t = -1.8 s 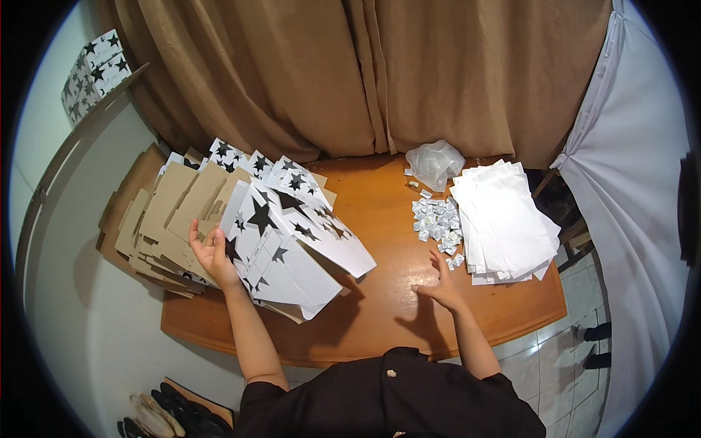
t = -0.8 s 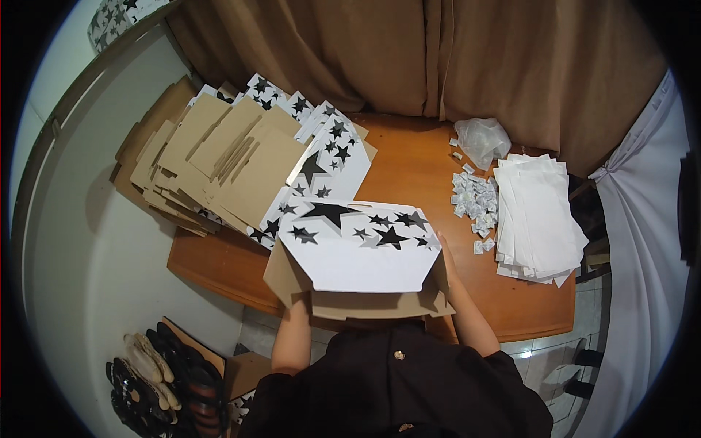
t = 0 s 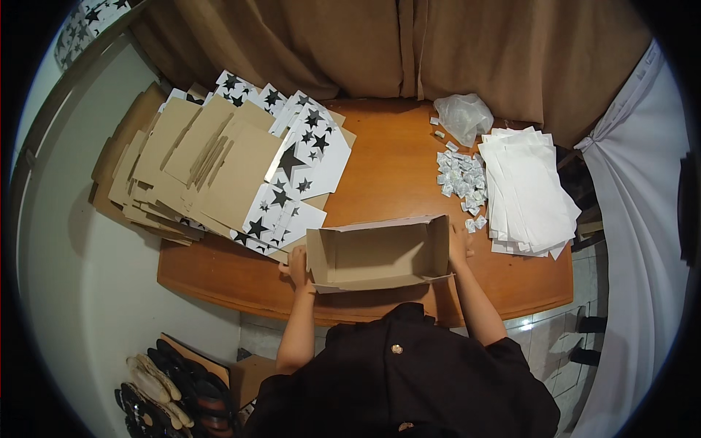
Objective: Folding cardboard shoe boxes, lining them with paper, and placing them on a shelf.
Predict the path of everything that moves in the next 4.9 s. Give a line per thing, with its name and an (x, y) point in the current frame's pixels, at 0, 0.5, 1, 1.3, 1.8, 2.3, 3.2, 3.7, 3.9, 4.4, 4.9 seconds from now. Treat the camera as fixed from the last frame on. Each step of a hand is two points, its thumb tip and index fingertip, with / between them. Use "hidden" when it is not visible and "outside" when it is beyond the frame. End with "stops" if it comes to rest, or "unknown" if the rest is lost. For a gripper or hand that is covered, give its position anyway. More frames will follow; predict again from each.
star-patterned cardboard shoe box: (379, 254) (379, 254) (384, 246) (378, 247) (383, 244) (381, 243) (373, 241) stops
left hand: (317, 252)/(311, 248) (307, 223)/(328, 224) (318, 222)/(328, 231) (287, 220)/(292, 216) (352, 265)/(352, 250) (342, 249)/(328, 218) (327, 245)/(307, 222) (353, 271)/(347, 250) (356, 268)/(343, 249) (332, 227)/(312, 206) (343, 242)/(325, 215)
right hand: (442, 231)/(445, 225) (436, 218)/(428, 210) (432, 228)/(432, 220) (455, 206)/(458, 198) (443, 237)/(451, 213) (454, 239)/(458, 215) (422, 238)/(429, 213) (420, 236)/(423, 224) (421, 233)/(426, 221) (413, 224)/(428, 200) (412, 231)/(427, 209)

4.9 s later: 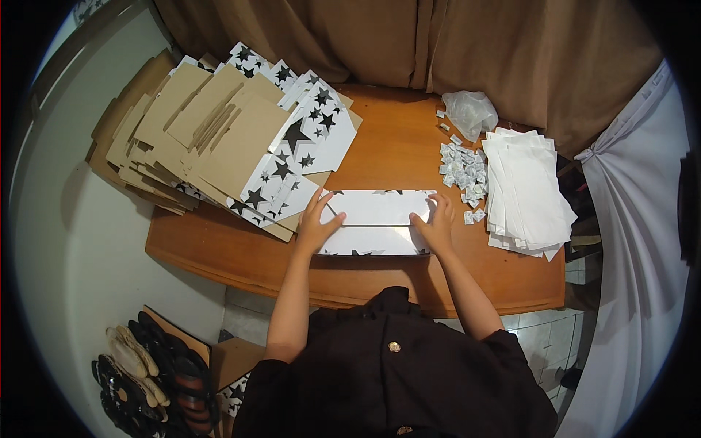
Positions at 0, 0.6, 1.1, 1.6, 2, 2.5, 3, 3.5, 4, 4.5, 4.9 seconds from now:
star-patterned cardboard shoe box: (376, 223) (379, 222) (386, 187) (377, 206) (378, 205) (386, 196) (392, 190) (393, 181) (365, 180) (379, 188) (393, 186)
white lining paper sheet: (530, 191) (530, 191) (530, 191) (530, 191) (530, 191) (530, 191) (531, 194) (480, 200) (419, 209) (393, 216) (391, 219)
left hand: (343, 220)/(328, 192) (343, 213)/(306, 194) (262, 183)/(289, 168) (330, 264)/(307, 227) (324, 256)/(321, 231) (332, 241)/(329, 221) (340, 227)/(337, 206) (373, 206)/(371, 203) (355, 228)/(349, 229) (342, 235)/(339, 223) (373, 233)/(382, 224)
right hand: (414, 216)/(430, 197) (421, 204)/(445, 188) (491, 185)/(473, 193) (442, 246)/(439, 238) (432, 256)/(435, 232) (466, 226)/(474, 213) (517, 250)/(518, 245) (436, 230)/(436, 225) (381, 258)/(378, 247) (398, 242)/(404, 223) (423, 219)/(424, 209)

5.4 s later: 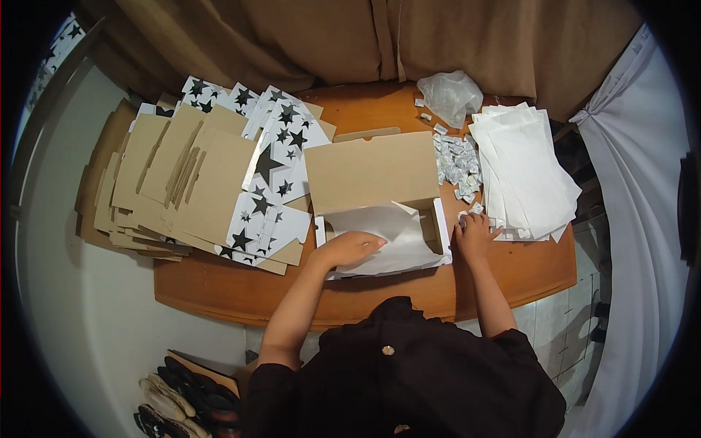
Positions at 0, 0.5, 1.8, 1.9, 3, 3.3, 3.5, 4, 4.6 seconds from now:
small silica gel packet: (463, 217) (461, 229) (435, 226) (434, 226) (396, 227) (396, 231) (396, 229) hidden hidden
left hand: (378, 247)/(382, 243) (396, 253)/(396, 242) (371, 224)/(387, 205) (369, 229)/(384, 218) (376, 250)/(380, 243) (363, 227)/(363, 217) (362, 235)/(360, 227) (366, 238)/(369, 223) (375, 253)/(372, 252)
right hand: (459, 228)/(464, 219) (459, 234)/(465, 221) (433, 228)/(439, 221) (430, 229)/(436, 221) (397, 228)/(399, 217) (403, 239)/(396, 234) (399, 238)/(395, 230) (416, 209)/(415, 199) (389, 225)/(389, 226)

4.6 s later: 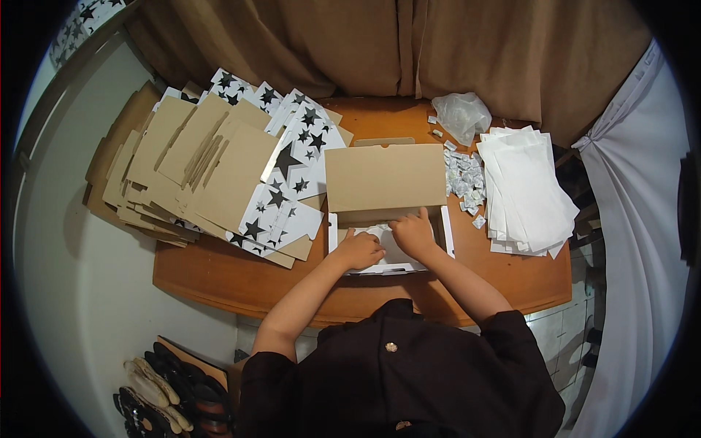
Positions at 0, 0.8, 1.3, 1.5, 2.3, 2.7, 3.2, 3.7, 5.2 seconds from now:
star-patterned cardboard shoe box: (388, 208) (388, 208) (391, 209) (390, 212) (393, 237) (392, 237) (390, 234) (391, 232) (390, 227)
small silica gel packet: hidden (387, 229) (389, 248) (389, 248) hidden hidden hidden hidden hidden
left hand: (382, 254)/(378, 254) (377, 257)/(376, 255) (363, 264)/(360, 244) (362, 283)/(361, 269) (383, 280)/(384, 275) (385, 289)/(382, 284) (364, 268)/(361, 255) stops
right hand: (397, 229)/(397, 230) (397, 239)/(393, 237) (446, 179)/(466, 162) (458, 169)/(461, 163) (424, 256)/(470, 222) (419, 269)/(455, 247) (421, 268)/(433, 254) (426, 268)/(432, 253) (401, 260)/(401, 251)

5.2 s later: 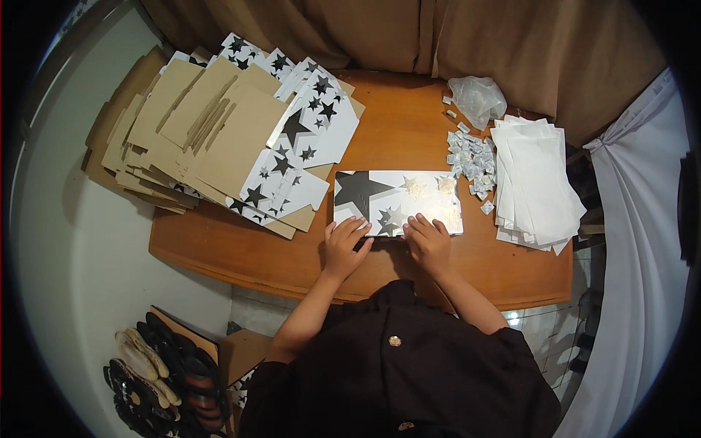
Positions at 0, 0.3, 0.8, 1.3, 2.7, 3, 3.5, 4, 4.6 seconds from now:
star-patterned cardboard shoe box: (398, 204) (395, 204) (382, 193) (290, 134) hidden hidden hidden hidden hidden
left hand: (370, 241)/(368, 228) (374, 244)/(368, 229) (349, 232)/(346, 219) (233, 206)/(217, 187) unknown
right hand: (407, 238)/(408, 228) (427, 240)/(432, 210) (440, 224)/(452, 201) (396, 199)/(439, 132) unknown

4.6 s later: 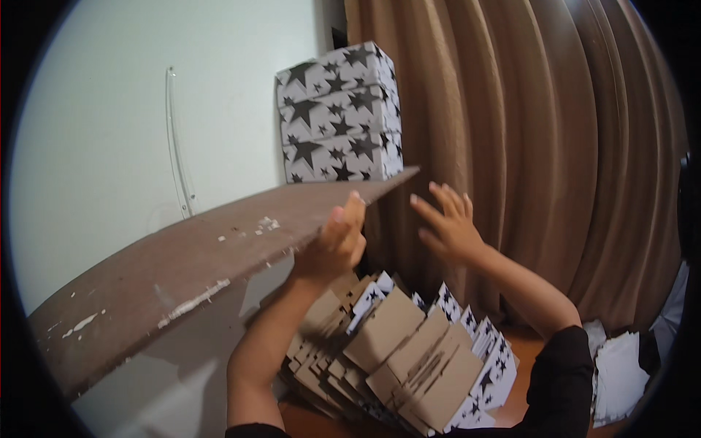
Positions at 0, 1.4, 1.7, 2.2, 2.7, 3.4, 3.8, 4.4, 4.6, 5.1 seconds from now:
star-patterned cardboard shoe box: (469, 394) (469, 394) (469, 394) (540, 392) (508, 429) outside outside outside stops
left hand: (353, 232)/(360, 208) (432, 420)/(428, 405) (446, 426)/(435, 408) (531, 408)/(518, 400) (458, 389)/(469, 384) (470, 428)/(480, 429) (484, 422)/(494, 427) (455, 423)/(453, 421) outside outside/(522, 430)
right hand: (426, 234)/(416, 203) outside/(535, 430) outside/(541, 430) (563, 427)/(571, 414) (587, 406)/(578, 403) (566, 427)/(555, 429) (568, 426)/(558, 430) (583, 417)/(578, 416) (593, 426)/(591, 418) (584, 429)/(583, 417)

